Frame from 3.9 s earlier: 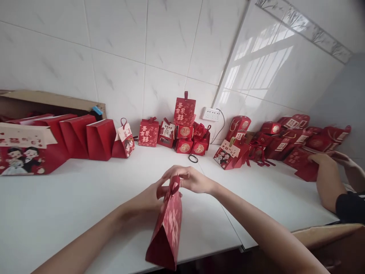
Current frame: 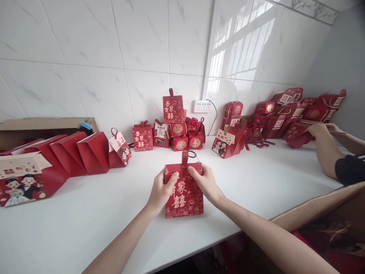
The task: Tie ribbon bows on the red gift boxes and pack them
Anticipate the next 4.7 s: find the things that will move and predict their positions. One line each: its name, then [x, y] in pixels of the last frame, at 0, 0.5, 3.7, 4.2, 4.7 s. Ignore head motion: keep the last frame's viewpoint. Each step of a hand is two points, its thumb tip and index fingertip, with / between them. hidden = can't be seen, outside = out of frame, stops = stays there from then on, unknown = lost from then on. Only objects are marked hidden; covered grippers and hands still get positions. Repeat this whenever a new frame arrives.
red floral gift box with gold characters: [184, 190] [184, 189] outside outside hidden
right hand: [189, 166]/[190, 172] [191, 168]/[191, 172] outside [316, 170]/[318, 171] [225, 136]/[226, 135]

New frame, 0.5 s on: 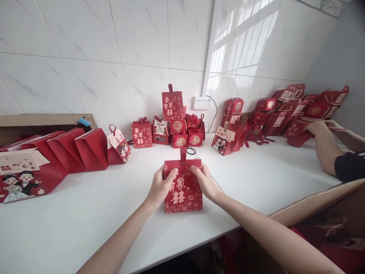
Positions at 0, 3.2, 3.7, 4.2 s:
red floral gift box with gold characters: [183, 186] outside outside hidden
right hand: [190, 165]/[189, 170] outside [315, 166]/[317, 167] [224, 133]/[226, 132]

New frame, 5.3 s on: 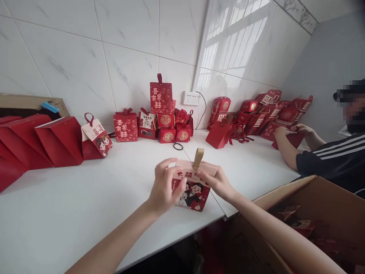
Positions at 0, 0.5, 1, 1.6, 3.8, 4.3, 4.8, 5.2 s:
red and cream gift box with cartoon couple: [192, 190] [188, 193] [188, 192] [189, 190] hidden outside hidden hidden
left hand: [184, 180]/[184, 170] [186, 172]/[180, 168] [183, 174]/[180, 165] [185, 176]/[185, 170] unknown
right hand: [195, 170]/[194, 172] [197, 170]/[198, 171] [197, 169]/[199, 170] [198, 166]/[204, 173] unknown

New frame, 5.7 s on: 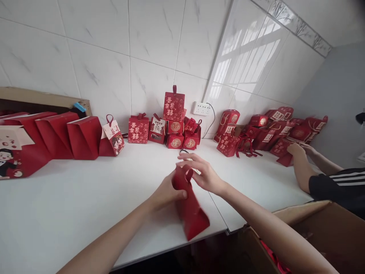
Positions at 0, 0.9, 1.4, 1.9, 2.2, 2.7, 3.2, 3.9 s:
plain red gift box with window: [189, 205] [186, 187] [195, 185] [197, 185] [197, 185] [197, 190] [196, 189] [194, 183]
left hand: [191, 191]/[188, 175] [182, 177]/[180, 170] [186, 186]/[185, 170] [187, 188]/[187, 171] [188, 190]/[187, 171] [189, 192]/[189, 178] [189, 191]/[189, 177] [183, 178]/[181, 172]
right hand: [187, 170]/[179, 166] [196, 167]/[194, 166] [207, 157]/[205, 162] [210, 158]/[210, 166] [211, 157]/[212, 167] [205, 160]/[208, 170] [205, 160]/[210, 170] [207, 171]/[204, 170]

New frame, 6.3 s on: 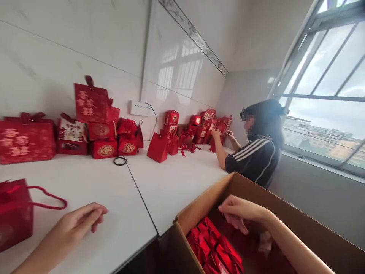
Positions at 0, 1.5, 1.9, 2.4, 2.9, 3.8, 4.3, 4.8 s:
plain red gift box with window: [158, 148] [123, 213] [117, 205] [114, 227] [111, 237] [123, 211] [117, 192] [239, 220]
right hand: [215, 210]/[228, 223] [120, 167]/[114, 180] [111, 177]/[115, 182] [116, 181]/[116, 184] [112, 186]/[112, 190] [126, 179]/[124, 187] [127, 191]/[125, 196] [246, 206]/[242, 205]

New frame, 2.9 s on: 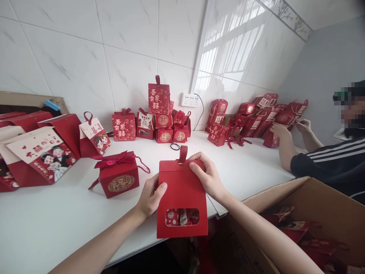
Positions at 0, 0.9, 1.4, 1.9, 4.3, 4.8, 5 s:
plain red gift box with window: [182, 199] [186, 184] [180, 169] [311, 231] hidden hidden hidden
red floral gift box with gold characters: [217, 135] [217, 135] [217, 135] [217, 135] [214, 134] [204, 141] [193, 148]
left hand: [168, 181]/[175, 180] [160, 177]/[167, 159] [165, 175]/[171, 166] [177, 179]/[176, 183] [177, 183]/[175, 191] [176, 182]/[175, 190] [166, 171]/[165, 168]
right hand: [191, 162]/[189, 166] [192, 159]/[191, 165] [191, 169]/[191, 173] [332, 218]/[325, 216] [216, 129]/[217, 126] [214, 133]/[212, 132] [202, 140]/[198, 139]

